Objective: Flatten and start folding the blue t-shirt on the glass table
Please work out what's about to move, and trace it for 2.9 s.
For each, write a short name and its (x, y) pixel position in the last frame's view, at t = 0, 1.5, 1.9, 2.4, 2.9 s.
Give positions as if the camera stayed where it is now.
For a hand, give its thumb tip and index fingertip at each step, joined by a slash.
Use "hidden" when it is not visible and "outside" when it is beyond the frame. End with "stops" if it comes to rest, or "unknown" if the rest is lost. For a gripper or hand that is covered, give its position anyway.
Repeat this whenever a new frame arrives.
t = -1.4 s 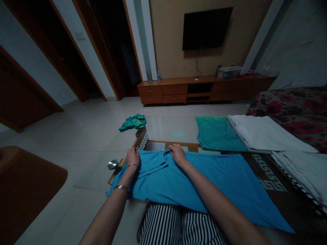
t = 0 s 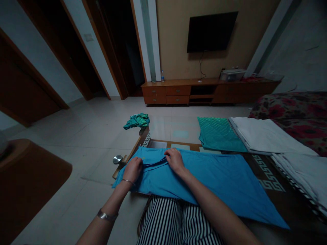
left hand: (140, 165)/(142, 166) (142, 147)/(142, 145) (150, 163)/(150, 156) (143, 168)/(145, 168) (142, 168)/(141, 170)
right hand: (167, 156)/(165, 156) (174, 149)/(169, 147) (166, 160)/(165, 161) (167, 161)/(166, 162) (165, 164)/(166, 164)

